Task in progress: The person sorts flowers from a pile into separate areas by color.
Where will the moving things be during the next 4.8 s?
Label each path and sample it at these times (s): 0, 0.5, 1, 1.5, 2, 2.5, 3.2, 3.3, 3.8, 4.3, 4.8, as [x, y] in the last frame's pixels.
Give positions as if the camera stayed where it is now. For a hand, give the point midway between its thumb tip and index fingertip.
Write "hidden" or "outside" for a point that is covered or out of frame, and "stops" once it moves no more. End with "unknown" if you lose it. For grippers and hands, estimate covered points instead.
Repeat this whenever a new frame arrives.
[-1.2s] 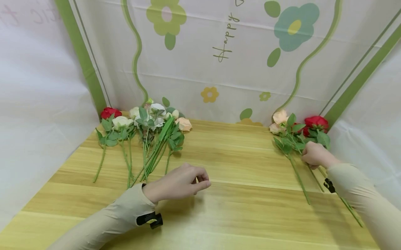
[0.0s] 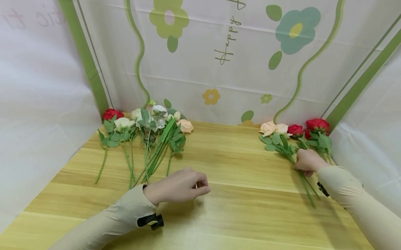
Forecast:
peach rose: [176, 145] [176, 145] [176, 145] [176, 145] [176, 145] [176, 145] [178, 149] [179, 150] [185, 147] [198, 141] [207, 131]
left hand: [209, 194] [206, 190] [192, 174] [175, 166] [171, 165] [171, 168] [166, 175] [167, 177] [170, 172] [181, 169] [196, 168]
right hand: [299, 170] [296, 159] [275, 158] [257, 165] [248, 167] [243, 171] [242, 172] [242, 173] [241, 173] [237, 176] [231, 172]

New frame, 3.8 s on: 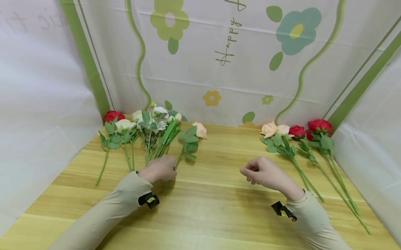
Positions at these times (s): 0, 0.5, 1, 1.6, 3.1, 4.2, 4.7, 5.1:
peach rose: [185, 149] [198, 142] [208, 132] [217, 143] [269, 137] [290, 145] stops
left hand: [170, 173] [181, 170] [196, 169] [206, 182] [207, 188] [179, 173] [178, 175] [174, 172]
right hand: [242, 175] [239, 177] [233, 174] [221, 170] [261, 164] [298, 161] [297, 161] [304, 156]

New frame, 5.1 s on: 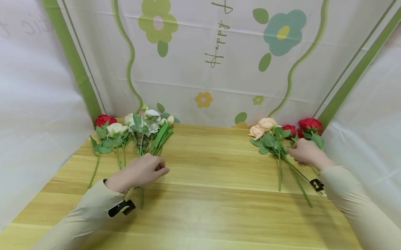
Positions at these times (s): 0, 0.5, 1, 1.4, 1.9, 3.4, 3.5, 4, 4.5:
white tulip: hidden hidden [156, 145] [156, 145] [158, 150] [206, 147] [211, 151] [222, 158] [234, 141]
left hand: [165, 174] [160, 166] [149, 166] [149, 167] [149, 172] [185, 179] [188, 183] [197, 195] [188, 184]
right hand: [293, 155] [278, 150] [241, 163] [235, 166] [233, 167] [213, 176] [210, 176] [205, 182] [229, 163]

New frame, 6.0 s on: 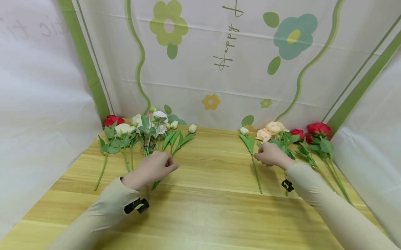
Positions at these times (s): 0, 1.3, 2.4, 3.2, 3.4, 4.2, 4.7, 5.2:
white tulip: [173, 153] [172, 155] [208, 141] [224, 161] [227, 157] [261, 148] [255, 155] [256, 155]
left hand: [173, 171] [160, 173] [197, 174] [214, 204] [214, 203] [201, 185] [198, 184] [169, 164]
right hand: [260, 159] [235, 176] [216, 168] [215, 177] [219, 173] [265, 158] [261, 163] [258, 165]

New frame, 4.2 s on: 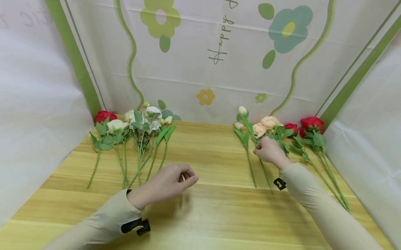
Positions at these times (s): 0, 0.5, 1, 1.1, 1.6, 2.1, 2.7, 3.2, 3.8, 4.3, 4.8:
white tulip: [256, 144] [249, 150] stops
white tulip: [166, 145] [166, 145] [166, 145] [166, 145] [166, 145] [166, 146] [185, 140] [220, 155] [231, 158] [248, 146] [246, 145]
left hand: [196, 181] [193, 181] [163, 161] [162, 158] [165, 158] [161, 154] [186, 153] [216, 180] [224, 188] [209, 185] [201, 186]
right hand: [260, 153] [255, 158] [252, 160] [250, 160] [245, 164] [248, 164] [241, 164] [221, 164] [227, 166] [246, 153] [248, 150]

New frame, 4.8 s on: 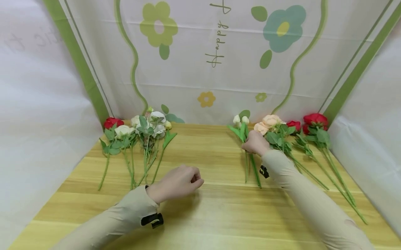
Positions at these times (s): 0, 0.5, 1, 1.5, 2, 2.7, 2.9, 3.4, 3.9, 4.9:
pale yellow tulip: [162, 153] [162, 153] [162, 153] [162, 153] [162, 153] [165, 151] [168, 152] [186, 149] [206, 151] [218, 160]
left hand: [201, 185] [197, 184] [175, 165] [161, 160] [159, 159] [157, 163] [160, 164] [181, 160] [205, 170] [214, 184]
right hand: [248, 149] [250, 148] [246, 156] [246, 159] [245, 156] [244, 155] [244, 155] [240, 158] [230, 163] [219, 168]

